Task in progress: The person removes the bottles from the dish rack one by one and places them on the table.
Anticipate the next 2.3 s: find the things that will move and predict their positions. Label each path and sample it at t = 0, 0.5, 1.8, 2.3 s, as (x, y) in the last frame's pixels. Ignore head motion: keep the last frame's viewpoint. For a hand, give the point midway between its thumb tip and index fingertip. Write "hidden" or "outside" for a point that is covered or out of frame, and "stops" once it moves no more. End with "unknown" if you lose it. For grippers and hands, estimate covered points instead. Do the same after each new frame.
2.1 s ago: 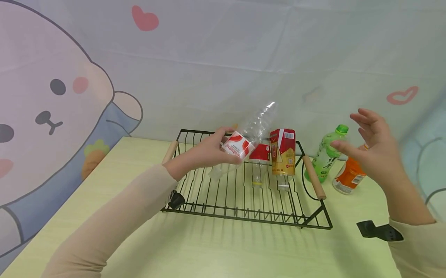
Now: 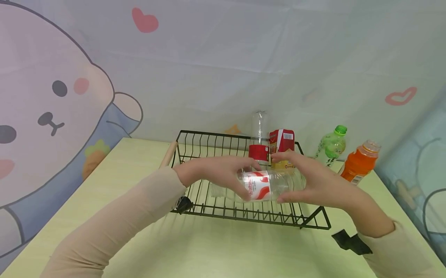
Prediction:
clear water bottle with red and white label: hidden (261, 187) (268, 183) (285, 169)

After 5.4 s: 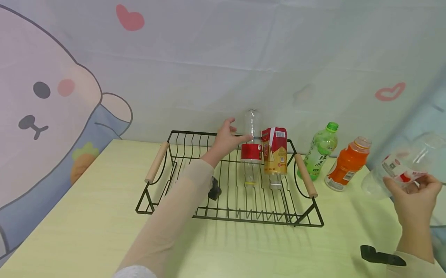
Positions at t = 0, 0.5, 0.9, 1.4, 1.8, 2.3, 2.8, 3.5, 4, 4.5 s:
clear water bottle with red and white label: (402, 166) (399, 172) (396, 177) (394, 180) stops
clear bottle with red label and yellow neck ring: (252, 148) (252, 148) (252, 148) (251, 148) (251, 148) (251, 148) (251, 144) (249, 136) (243, 131) hidden
left hand: (241, 128) (244, 135) (244, 140) (246, 144) (246, 146) (247, 147) (247, 143) (244, 137) (239, 132) unknown
right hand: (389, 172) (388, 177) (385, 180) (382, 184) (382, 184) (382, 183) (385, 184) (419, 176) unknown

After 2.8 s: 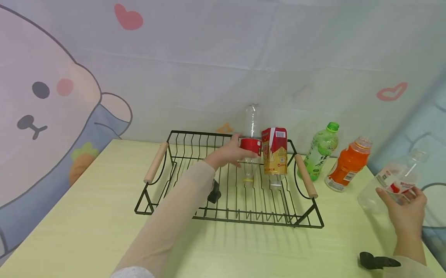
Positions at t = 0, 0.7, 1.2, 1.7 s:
clear bottle with red label and yellow neck ring: (251, 144) (249, 136) (243, 131) hidden
left hand: (247, 143) (244, 137) (239, 132) unknown
right hand: (386, 184) (420, 176) unknown

